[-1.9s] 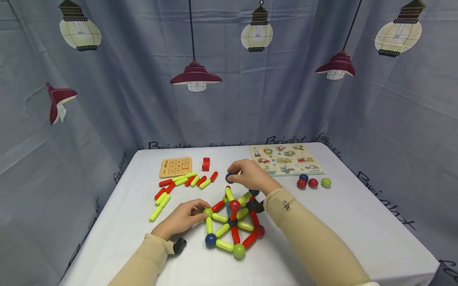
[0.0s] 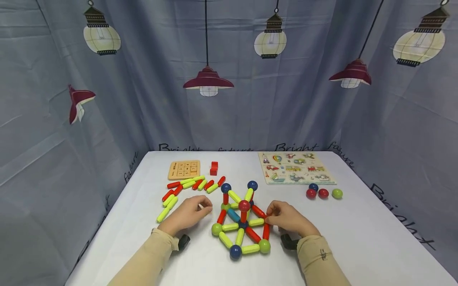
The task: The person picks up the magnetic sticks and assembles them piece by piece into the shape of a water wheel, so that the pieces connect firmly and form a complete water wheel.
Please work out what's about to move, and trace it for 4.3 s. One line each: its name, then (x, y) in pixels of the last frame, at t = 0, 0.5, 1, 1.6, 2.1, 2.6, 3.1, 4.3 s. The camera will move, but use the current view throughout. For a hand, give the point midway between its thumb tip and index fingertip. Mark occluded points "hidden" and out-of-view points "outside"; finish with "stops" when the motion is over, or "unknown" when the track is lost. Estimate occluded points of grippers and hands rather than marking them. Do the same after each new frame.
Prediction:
blue magnetic ball: (226, 188) (226, 188) (226, 188) (226, 188) (226, 188) (226, 188) (226, 188) (239, 183)
short yellow magnetic stick: (213, 188) (213, 190) (215, 201) (219, 217) (218, 218) (218, 218) (218, 218) (220, 206)
long red magnetic stick: (221, 181) (221, 181) (221, 181) (221, 181) (221, 181) (223, 196) (226, 199) (234, 200)
left hand: (217, 208) (218, 197) (214, 199) (224, 220) (221, 193) (220, 199) (220, 202) (219, 225)

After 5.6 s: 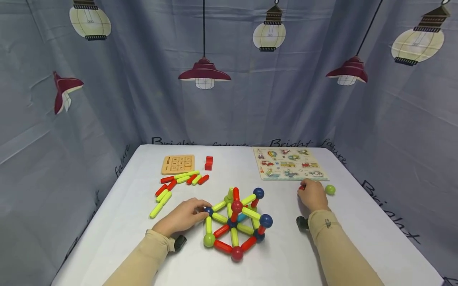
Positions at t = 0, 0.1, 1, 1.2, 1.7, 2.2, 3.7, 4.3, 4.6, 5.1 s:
red magnetic ball: (302, 188) (296, 188) (233, 183) stops
short red magnetic stick: (203, 180) (203, 180) (203, 180) (203, 180) (203, 180) (203, 180) (209, 190) (209, 204) stops
long yellow magnetic stick: (196, 180) (196, 180) (196, 180) (196, 180) (196, 180) (196, 180) (196, 180) (196, 180) (196, 183) (196, 189)
left hand: (214, 212) (214, 212) (214, 212) (214, 213) (214, 213) (214, 212) (215, 194) (203, 182) (206, 189) (203, 192)

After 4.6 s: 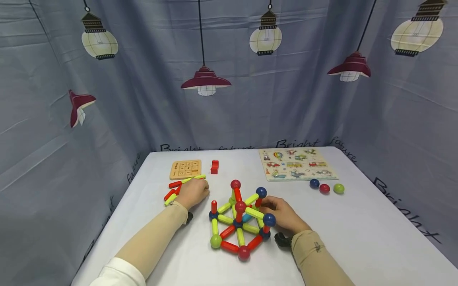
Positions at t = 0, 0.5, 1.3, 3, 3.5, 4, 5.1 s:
blue magnetic ball: (261, 192) (261, 192) (261, 192) (244, 235) (240, 235) stops
short yellow magnetic stick: (233, 194) (233, 194) (233, 194) (262, 221) (262, 225) stops
long red magnetic stick: (238, 195) (238, 195) (238, 195) (248, 210) stops
red magnetic ball: (235, 184) (235, 184) (235, 184) (263, 212) (264, 216) stops
short red magnetic stick: (214, 207) (214, 207) (214, 207) (250, 196) (255, 198) stops
long yellow magnetic stick: (203, 186) (202, 192) (228, 202) (243, 197) stops
red magnetic ball: (324, 189) (324, 189) (324, 189) (324, 189) (323, 188) (304, 194) (259, 187)
left hand: (212, 191) (209, 194) (236, 205) (214, 217) (213, 212) stops
right hand: (263, 208) (262, 208) (263, 208) (273, 213) (331, 187) (316, 188) (263, 185)

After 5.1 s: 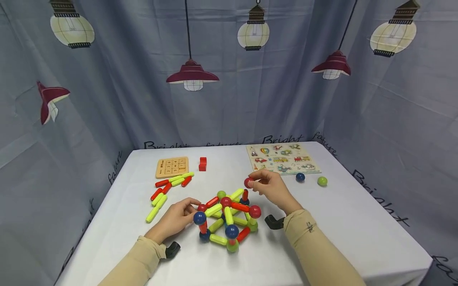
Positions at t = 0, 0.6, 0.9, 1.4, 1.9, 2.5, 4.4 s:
magnetic stick-and-ball wheel: (227, 216) (227, 216) (229, 217) (229, 216) (229, 207) stops
blue magnetic ball: (232, 232) (232, 232) (236, 233) (232, 232) (216, 215) stops
short red magnetic stick: (245, 195) (245, 195) (247, 195) (252, 198) (257, 199) stops
red magnetic ball: (249, 183) (246, 185) (247, 187) (253, 190) (257, 190) stops
long yellow magnetic stick: (152, 214) (152, 214) (152, 214) (152, 214) (156, 208) (162, 200) (208, 204)
left hand: (204, 211) (205, 215) (208, 225) (211, 229) (178, 203) (167, 209) (186, 197)
right hand: (254, 181) (250, 183) (251, 185) (254, 202) stops

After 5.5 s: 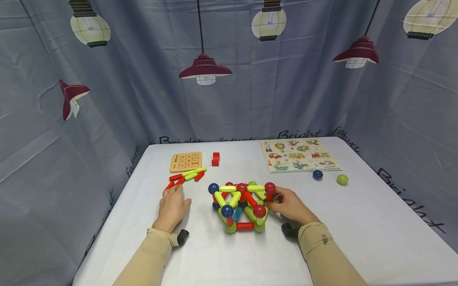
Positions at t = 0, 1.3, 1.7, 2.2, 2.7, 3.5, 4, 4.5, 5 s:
long yellow magnetic stick: hidden (171, 193) (171, 193) (171, 193) (177, 192) (183, 192) (197, 196) (239, 183) (266, 197)
left hand: (191, 193) (247, 212) (255, 216) (255, 211) unknown

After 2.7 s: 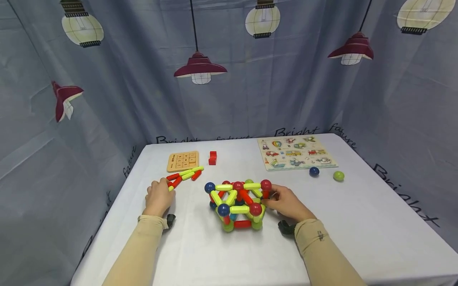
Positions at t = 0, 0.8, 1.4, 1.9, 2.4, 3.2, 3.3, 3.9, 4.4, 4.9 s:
long yellow magnetic stick: (173, 192) (180, 192) (194, 195) (234, 182) (262, 195) stops

